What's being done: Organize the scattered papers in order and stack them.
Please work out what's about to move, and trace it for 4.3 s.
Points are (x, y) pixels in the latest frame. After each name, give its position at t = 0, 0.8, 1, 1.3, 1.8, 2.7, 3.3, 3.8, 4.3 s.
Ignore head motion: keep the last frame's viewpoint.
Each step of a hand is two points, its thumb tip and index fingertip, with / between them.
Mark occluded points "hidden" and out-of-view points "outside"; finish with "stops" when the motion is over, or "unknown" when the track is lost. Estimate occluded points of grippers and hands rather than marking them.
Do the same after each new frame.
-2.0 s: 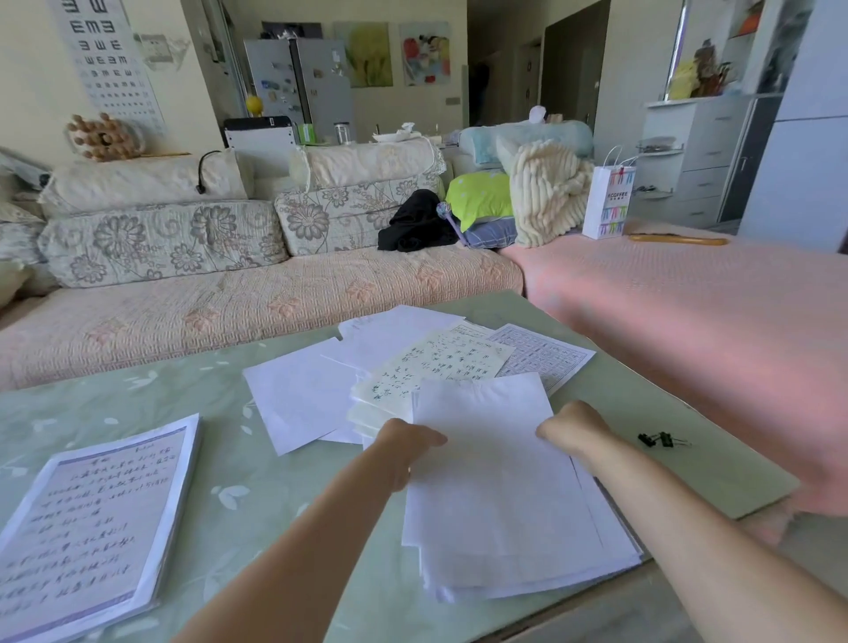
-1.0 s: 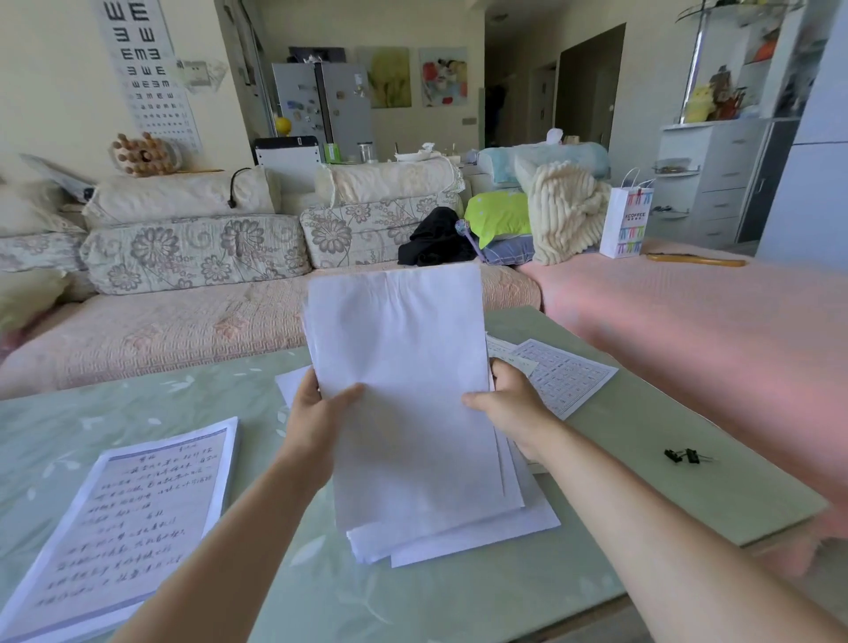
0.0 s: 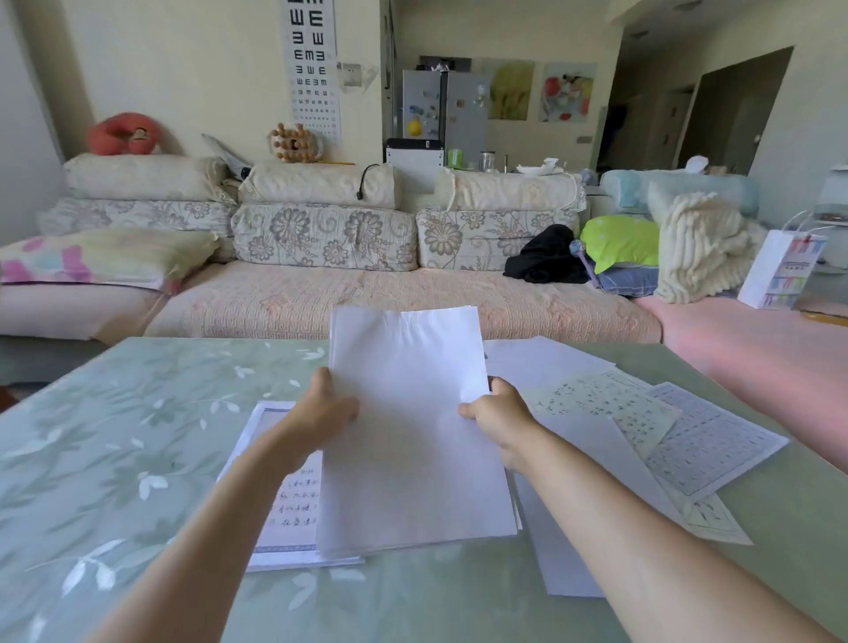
stack of wrinkled white papers: (413, 427) (310, 477) (295, 453) stops
paper bundle with smooth blank top sheet: (596, 477) (596, 477) (596, 477) (596, 477) (596, 477) (623, 443) (608, 445) (565, 460) (578, 480)
left hand: (351, 409)/(345, 395) (250, 461)/(238, 448) (253, 447)/(236, 427) (375, 417)/(372, 394) (557, 466)/(510, 409) (566, 406)/(531, 389) (542, 417)/(538, 410) (531, 441)/(529, 422) (536, 446)/(532, 441)
right hand: (464, 412)/(464, 391) (351, 455)/(364, 449) (358, 457)/(360, 444) (469, 434)/(460, 416) (588, 470)/(647, 447) (686, 445)/(687, 420) (654, 437)/(670, 414) (658, 437)/(672, 419) (666, 452)/(651, 435)

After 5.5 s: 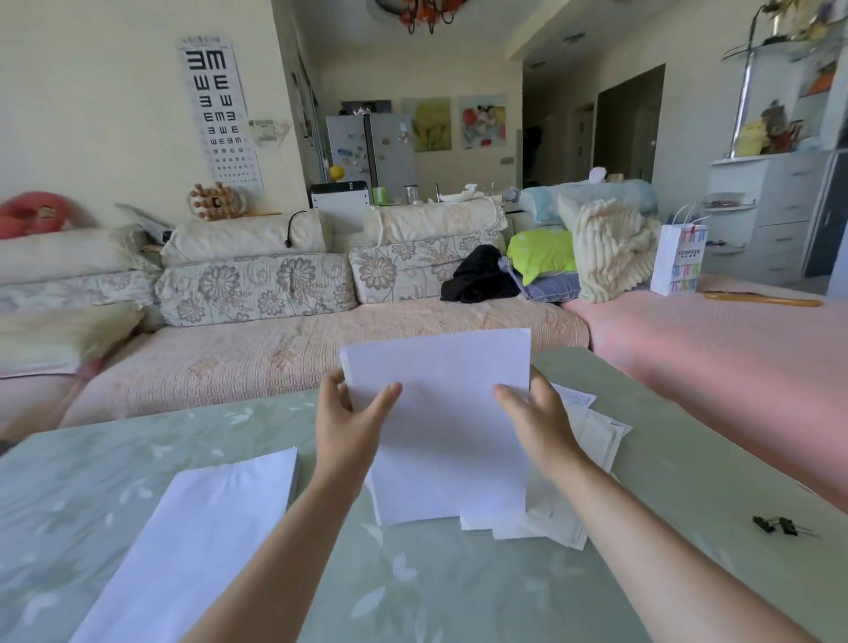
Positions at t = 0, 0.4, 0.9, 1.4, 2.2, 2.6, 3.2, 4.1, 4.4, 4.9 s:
paper bundle with smooth blank top sheet: (444, 424) (438, 422) (361, 432) (219, 525) (215, 535) stops
bundle of white sheets with handwritten notes: (400, 417) (400, 417) (400, 417) (400, 417) (400, 417) (400, 417) (424, 427) (448, 435) (477, 446) (478, 456)
left hand: (395, 388)/(366, 377) (388, 402)/(379, 379) (302, 428)/(301, 418) (144, 523)/(154, 510) (233, 484)/(224, 467) (411, 470)/(387, 439) (427, 480)/(416, 470) (389, 436)/(414, 430) (438, 482)/(463, 485) (434, 453)/(410, 446)
right hand: (495, 389)/(494, 377) (496, 409)/(493, 399) (426, 422)/(424, 401) (280, 480)/(289, 457) (332, 470)/(340, 460) (462, 440)/(469, 421) (479, 439)/(480, 420) (513, 489)/(506, 501) (529, 461)/(527, 463) (519, 456)/(538, 447)

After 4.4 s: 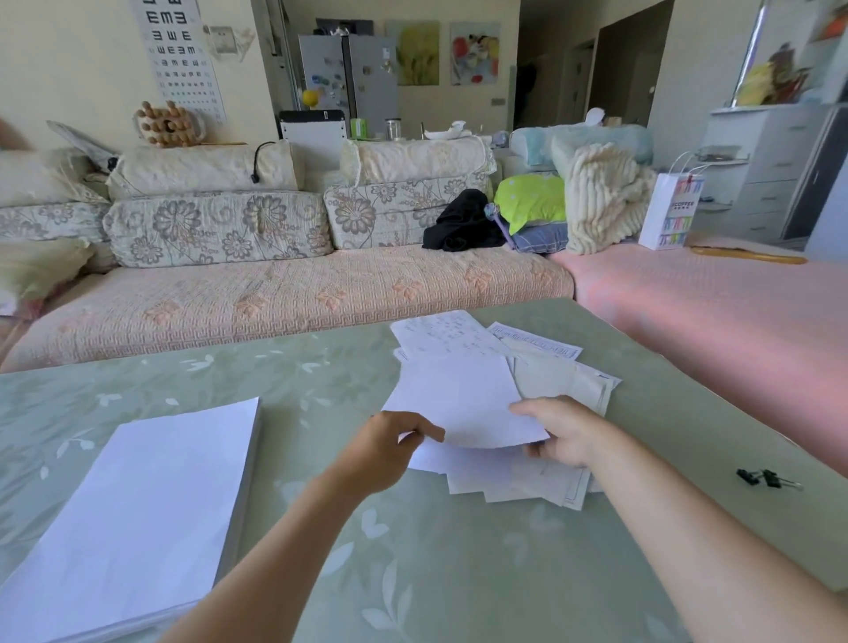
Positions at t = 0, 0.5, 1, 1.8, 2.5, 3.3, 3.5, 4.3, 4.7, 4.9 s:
bundle of white sheets with handwritten notes: (457, 398) (457, 409) (438, 432) (513, 396) (508, 399) (509, 414) (496, 405) (496, 440) (460, 432) (448, 386)
left hand: (413, 436)/(441, 438) (411, 405)/(384, 397) (399, 416)/(390, 417) (436, 388)/(425, 370) (367, 356)/(369, 354) (438, 415)/(459, 432) (432, 383)/(450, 382) (449, 419)/(438, 412) (413, 374)/(404, 368) (394, 331)/(390, 340)
right hand: (512, 413)/(510, 415) (501, 409)/(521, 399) (478, 453)/(475, 411) (572, 405)/(575, 399) (565, 405)/(569, 395) (544, 395)/(549, 407) (571, 379)/(564, 399) (541, 415)/(553, 399) (509, 405)/(504, 375) (505, 371)/(505, 356)

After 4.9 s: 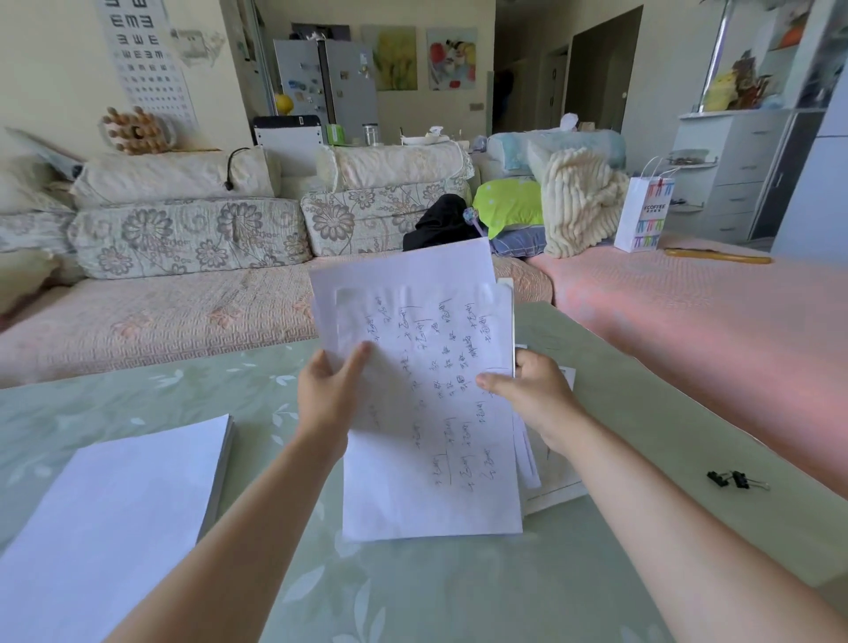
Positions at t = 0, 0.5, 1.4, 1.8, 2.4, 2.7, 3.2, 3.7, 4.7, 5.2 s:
bundle of white sheets with handwritten notes: (424, 398) (402, 389) (251, 418) (144, 534) (127, 524) stops
paper bundle with cream top sheet: (488, 479) (488, 479) (488, 479) (488, 479) (488, 479) (488, 479) (488, 479) (494, 424) (497, 458) (521, 442)
left hand: (367, 345)/(363, 354) (342, 351)/(329, 336) (150, 427)/(163, 410) (37, 557)/(29, 541) (51, 538)/(19, 521) (206, 465)/(203, 438) (438, 422)/(418, 400) (440, 423)/(412, 419) (430, 428)/(411, 411) (415, 415)/(413, 415)
right hand: (479, 382)/(479, 367) (459, 376)/(459, 348) (286, 425)/(313, 388) (177, 510)/(204, 481) (197, 495)/(222, 484) (333, 444)/(333, 423) (500, 414)/(528, 387) (524, 436)/(514, 413) (517, 427)/(534, 412) (552, 403)/(560, 413)

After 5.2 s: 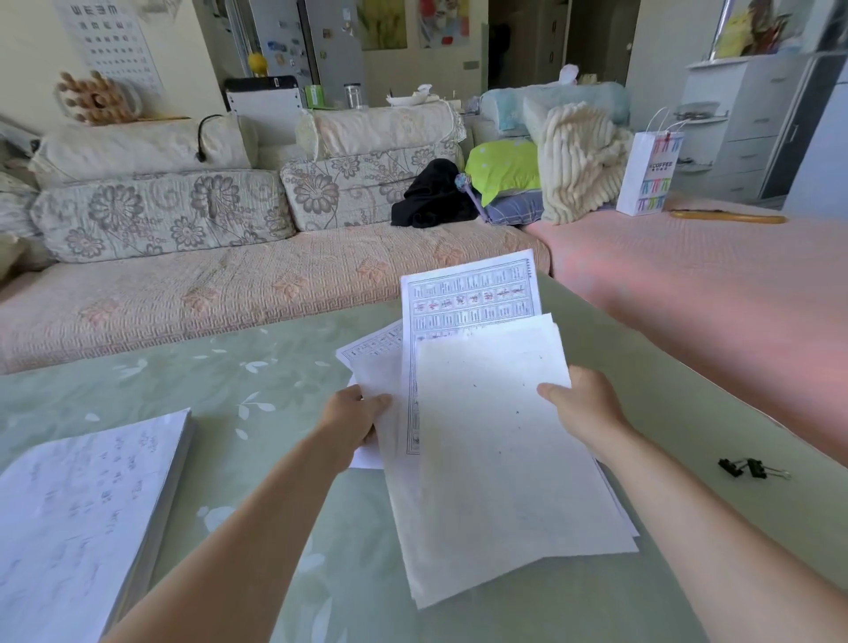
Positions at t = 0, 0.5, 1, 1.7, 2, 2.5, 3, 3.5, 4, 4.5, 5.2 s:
paper bundle with cream top sheet: (497, 444) (460, 471) (439, 469) (522, 434) (481, 471) (465, 479) (472, 510) (429, 510) (343, 375) (319, 397) (192, 443)
grid worksheet with backing sheet: (368, 351) hidden hidden (398, 414) (369, 470) (358, 504) (364, 563) (353, 627) stops
left hand: (388, 403)/(387, 403) (376, 411)/(360, 410) (352, 401)/(362, 391) (424, 424)/(417, 404) (348, 440)/(335, 411) (378, 478)/(337, 429) (326, 467)/(304, 417) (355, 438)/(297, 377) (252, 354)/(246, 344) (243, 404)/(214, 377) (38, 457)/(51, 424)
right hand: (542, 386)/(551, 396) (493, 407)/(502, 416) (479, 419)/(482, 405) (571, 391)/(564, 369) (523, 411)/(522, 404) (501, 407)/(505, 409) (499, 428)/(504, 432) (429, 415)/(440, 417) (409, 331)/(422, 341) (379, 371)/(379, 353) (267, 425)/(280, 379)

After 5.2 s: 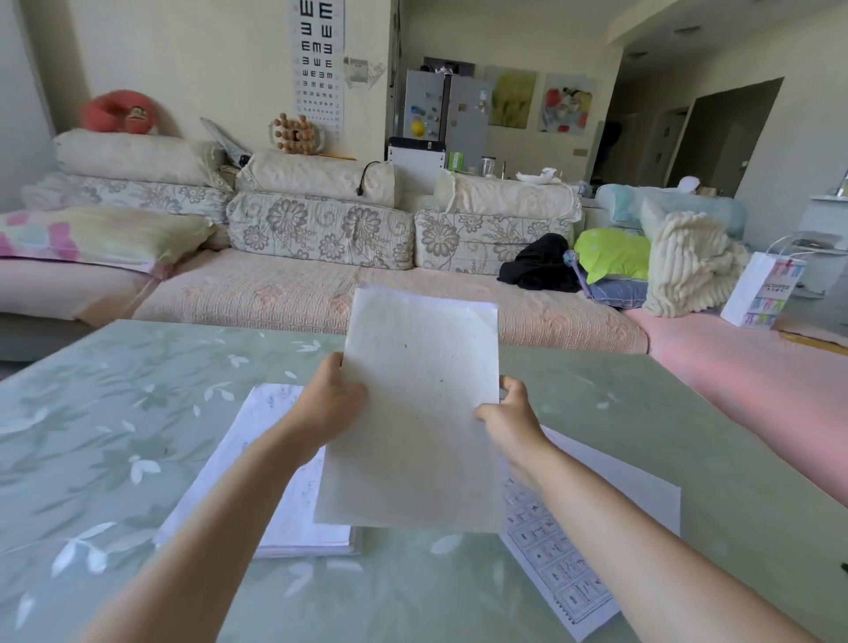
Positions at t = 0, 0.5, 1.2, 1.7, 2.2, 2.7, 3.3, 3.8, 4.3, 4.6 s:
paper bundle with cream top sheet: (417, 411) (291, 474) (265, 469) (265, 469) (265, 469) (265, 469) (265, 469) (265, 469) (303, 552) (405, 552)
grid worksheet with backing sheet: (576, 530) (576, 530) (576, 530) (576, 530) (616, 480) (619, 392) (511, 386) (267, 445) (267, 457) (354, 458)
left hand: (355, 389)/(359, 370) (232, 456)/(212, 440) (383, 423)/(367, 387) (539, 488)/(504, 435) (528, 464)/(489, 409) (491, 388)/(484, 379) (415, 380)/(412, 367) (227, 445)/(217, 437) (251, 448)/(235, 453) (335, 461)/(313, 461)
right hand: (478, 413)/(490, 383) (353, 447)/(357, 442) (461, 434)/(461, 426) (569, 452)/(593, 441) (574, 460)/(576, 454) (580, 399)/(583, 380) (522, 411)/(522, 383) (349, 441)/(342, 434) (363, 453)/(363, 449) (437, 454)/(433, 456)

